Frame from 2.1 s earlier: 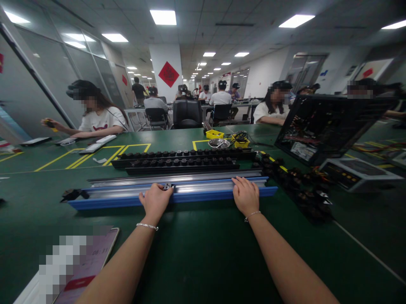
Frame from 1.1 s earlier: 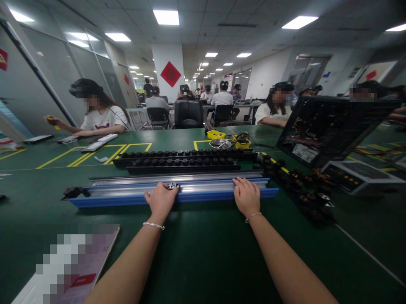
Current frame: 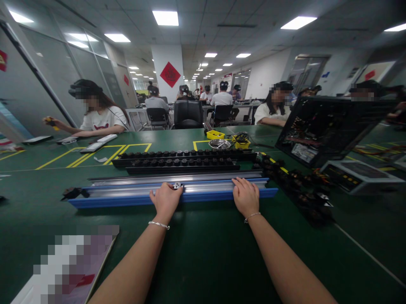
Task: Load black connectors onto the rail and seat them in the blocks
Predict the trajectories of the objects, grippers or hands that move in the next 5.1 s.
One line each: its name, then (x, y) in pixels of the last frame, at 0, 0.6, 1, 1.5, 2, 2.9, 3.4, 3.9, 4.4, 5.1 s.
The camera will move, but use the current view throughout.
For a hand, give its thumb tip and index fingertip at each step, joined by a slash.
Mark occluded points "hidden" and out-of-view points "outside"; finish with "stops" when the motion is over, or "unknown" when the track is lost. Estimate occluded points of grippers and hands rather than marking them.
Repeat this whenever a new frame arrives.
black connector: (177, 186) (179, 186) (181, 186) (183, 185) (187, 185) (191, 185) (193, 185) (195, 184) (196, 185) (199, 184)
left hand: (181, 187)/(174, 188) (183, 187)/(176, 188) (185, 187)/(178, 188) (187, 187)/(179, 188) (190, 187)/(183, 188) (196, 187)/(188, 188) (197, 187)/(190, 187) (199, 187)/(191, 187) (201, 187)/(193, 187) (203, 187)/(195, 187)

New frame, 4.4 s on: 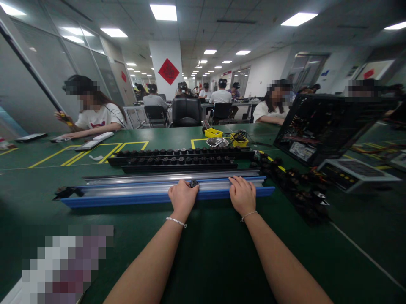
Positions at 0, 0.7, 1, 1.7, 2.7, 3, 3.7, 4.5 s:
black connector: (193, 183) (195, 183) (196, 183) (199, 182) (206, 183) (207, 182) (210, 182) (217, 183)
left hand: (197, 186)/(190, 186) (199, 186)/(191, 186) (200, 186)/(192, 186) (203, 186)/(197, 186) (208, 186)/(203, 185) (210, 186)/(204, 186) (212, 186)/(207, 186) (211, 186)/(213, 185)

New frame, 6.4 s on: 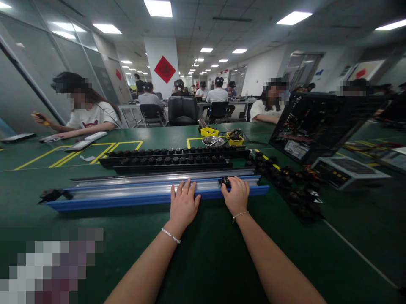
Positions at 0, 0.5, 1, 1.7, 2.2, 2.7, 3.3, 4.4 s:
black connector: (225, 182) (228, 182) (233, 182) (239, 181) (244, 181) (248, 181) (252, 181) (260, 180)
right hand: (225, 184)/(226, 179) (228, 184)/(229, 179) (232, 184)/(233, 179) (238, 183)/(239, 179) (243, 183)/(243, 179) (246, 183)/(248, 178) (250, 182)/(251, 179) (258, 182)/(258, 177)

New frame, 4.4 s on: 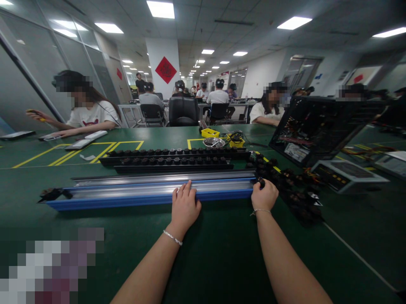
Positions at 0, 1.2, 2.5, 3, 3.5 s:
black connector: (261, 182) (267, 182) (284, 178) hidden hidden
left hand: (197, 200)/(197, 191) (197, 200)/(197, 191) (194, 198)/(194, 186) (68, 180)/(42, 177) (65, 191)/(51, 198)
right hand: (258, 184)/(259, 179) (264, 184)/(265, 179) (285, 181)/(287, 176) (241, 181)/(240, 173) (227, 185)/(223, 178)

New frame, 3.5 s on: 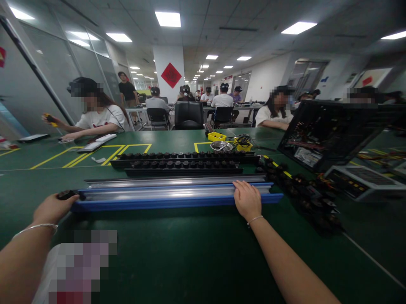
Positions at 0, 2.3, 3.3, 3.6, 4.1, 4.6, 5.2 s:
black connector: (66, 195) (79, 195) (87, 195) (90, 194) (93, 194) (96, 194) (101, 194)
left hand: (79, 193)/(66, 200) (90, 194)/(75, 198) (98, 193)/(86, 197) (100, 194)/(90, 197) (103, 193)/(92, 197) (106, 194)/(95, 198) (111, 194)/(100, 199)

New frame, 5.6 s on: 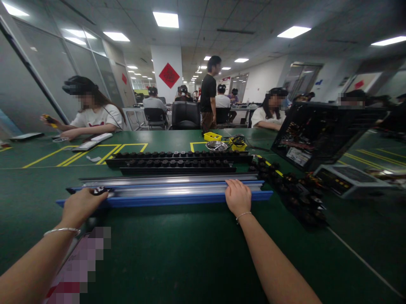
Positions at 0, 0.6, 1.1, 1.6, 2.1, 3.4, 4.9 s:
black connector: (99, 192) (102, 191) (102, 191) (103, 191) (108, 191) (113, 190) (126, 189)
left hand: (109, 192)/(99, 199) (112, 192)/(101, 198) (113, 192)/(103, 198) (113, 192)/(103, 199) (118, 191)/(108, 198) (122, 191)/(111, 197) (134, 191)/(125, 195)

